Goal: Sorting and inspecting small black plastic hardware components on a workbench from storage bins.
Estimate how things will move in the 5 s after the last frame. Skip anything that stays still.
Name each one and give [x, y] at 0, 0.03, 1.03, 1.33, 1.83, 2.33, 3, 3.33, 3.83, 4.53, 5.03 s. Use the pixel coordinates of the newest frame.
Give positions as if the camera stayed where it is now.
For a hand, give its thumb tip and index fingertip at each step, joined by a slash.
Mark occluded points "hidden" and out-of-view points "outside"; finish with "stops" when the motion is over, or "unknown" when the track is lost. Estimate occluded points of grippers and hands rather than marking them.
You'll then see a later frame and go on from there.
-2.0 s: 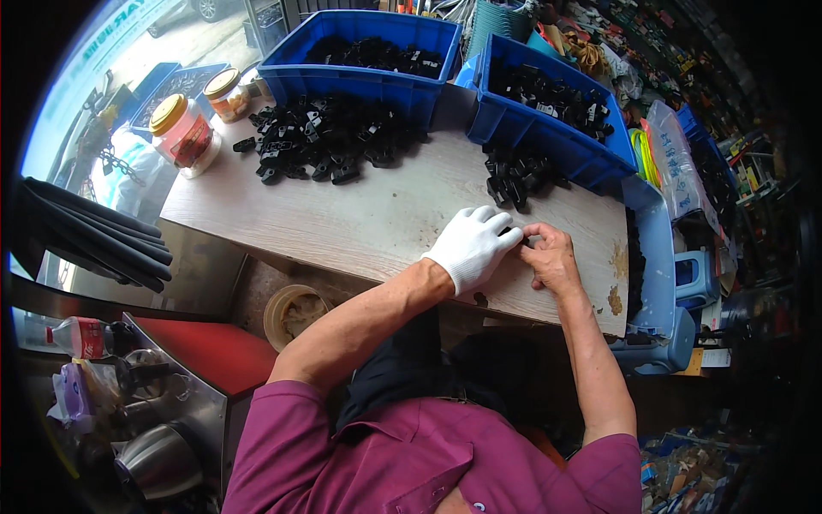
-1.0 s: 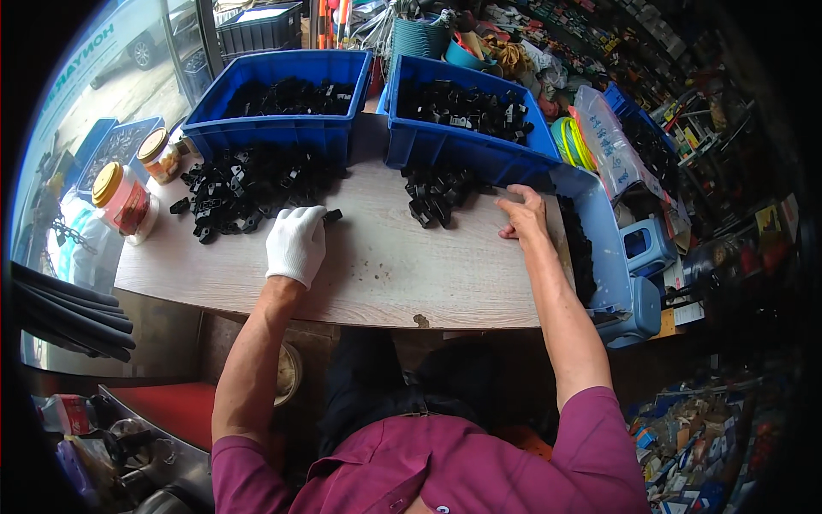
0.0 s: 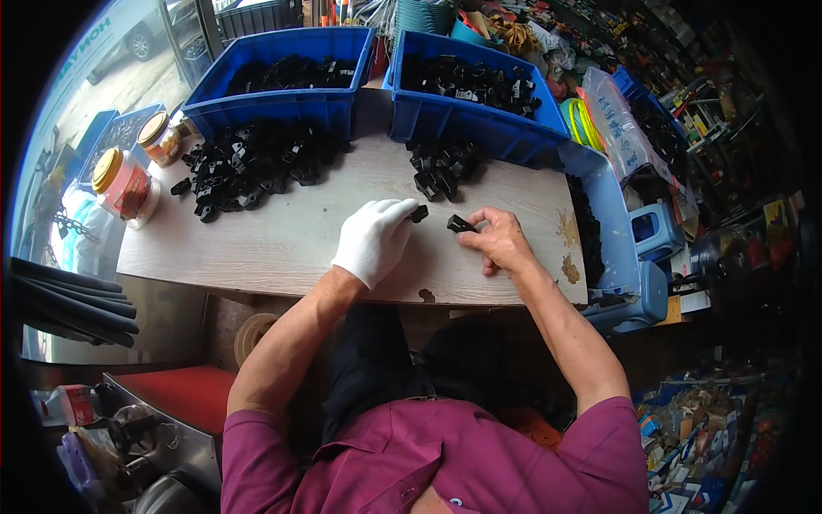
small black plastic insert: [419, 213] [429, 215] [467, 233] hidden hidden hidden hidden hidden hidden hidden hidden
black plastic clip housing: [461, 225] [457, 227] [472, 231] [472, 230] [457, 229] [536, 177] hidden hidden hidden hidden hidden
small black plastic insert: hidden hidden hidden hidden hidden [336, 198] [364, 204] [359, 197] [350, 189] [358, 199] [344, 189]
black plastic clip housing: hidden hidden hidden hidden hidden hidden [451, 189] [454, 189] [448, 214] [441, 216] [438, 215]
left hand: [405, 220]/[413, 204] [412, 221]/[421, 206] [452, 233]/[468, 224] [450, 241]/[466, 229] [422, 230]/[437, 211] [325, 209]/[329, 195] [348, 209]/[353, 206] [352, 202]/[351, 187] [338, 185]/[333, 188] [345, 205]/[352, 194] [340, 198]/[338, 187]
right hand: [461, 237]/[468, 230] [460, 239]/[465, 231] [459, 240]/[461, 232] [463, 243]/[460, 231] [457, 240]/[462, 230] [534, 184]/[539, 188] [448, 197]/[460, 194] [459, 197]/[462, 201] [465, 212]/[470, 209] [446, 230]/[449, 218] [440, 229]/[446, 222]

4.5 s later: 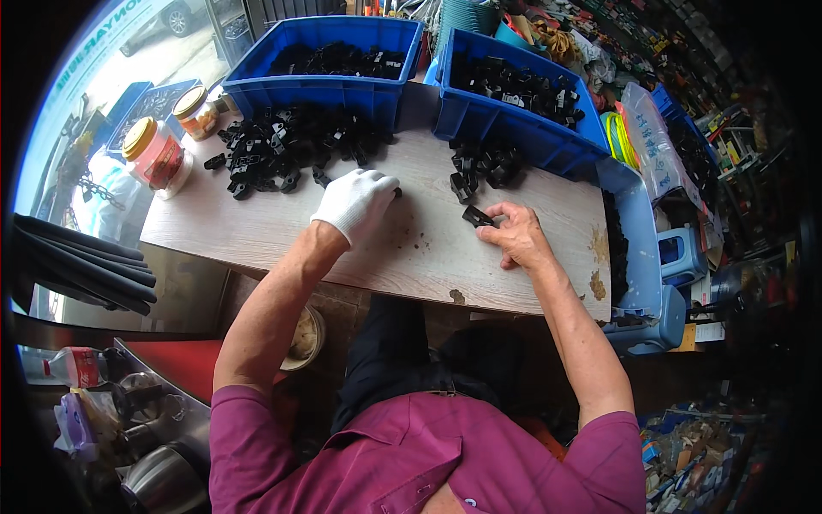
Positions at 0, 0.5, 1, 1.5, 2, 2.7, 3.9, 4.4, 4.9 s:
small black plastic insert: [397, 191] [384, 180] [468, 228] hidden hidden hidden hidden hidden hidden
black plastic clip housing: [478, 217] [475, 217] [475, 228] [479, 231] [499, 222] hidden hidden hidden hidden
small black plastic insert: [321, 177] [321, 177] [321, 177] [321, 177] [324, 181] [382, 190] [401, 194] [422, 201] hidden
black plastic clip housing: [461, 188] [461, 188] [461, 188] [461, 188] [461, 188] [461, 188] [426, 203] [433, 205] [439, 210]
left hand: [384, 196]/[391, 185] [380, 188]/[378, 177] [454, 223]/[470, 212] [458, 243]/[468, 229] [332, 183]/[319, 172] [375, 194]/[377, 194] [395, 201]/[398, 184] [416, 202]/[429, 191] [418, 220]/[433, 207]
right hand: [481, 232]/[485, 220] [476, 230]/[483, 224] [472, 238]/[474, 228] [477, 244]/[473, 229] [501, 229]/[508, 224] [490, 195]/[500, 200] [440, 216]/[437, 194] [439, 219]/[435, 204] [443, 221]/[438, 207]

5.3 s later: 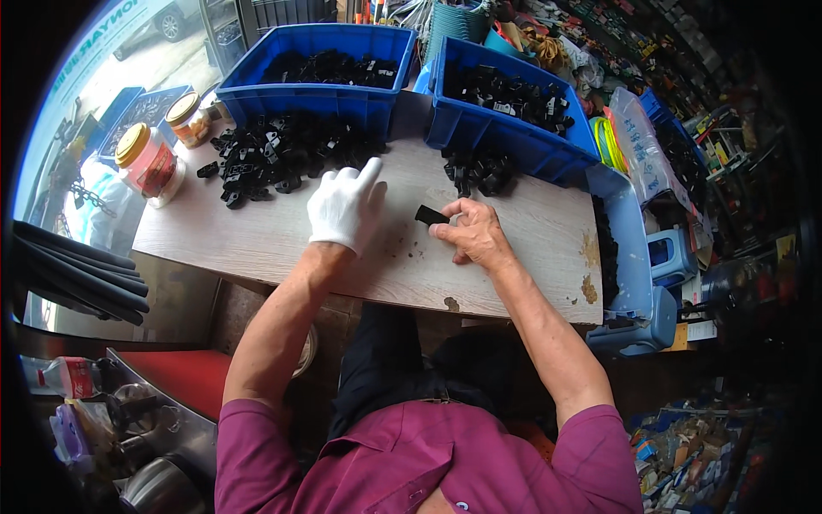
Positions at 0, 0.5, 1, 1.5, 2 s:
black plastic clip housing: [432, 216] [594, 203] hidden hidden hidden
small black plastic insert: [288, 185] [362, 196] [377, 198] [393, 200] [424, 217]
black plastic clip housing: hidden [492, 185] [492, 185] [499, 195] [496, 204]
left hand: [379, 188]/[380, 168] [359, 215]/[363, 214] [373, 205]/[382, 198] [381, 213]/[387, 198] [412, 227]/[418, 209]
right hand: [437, 231]/[442, 219] [574, 203]/[583, 205] [504, 191]/[508, 171] [507, 198]/[508, 197] [493, 217]/[502, 208]

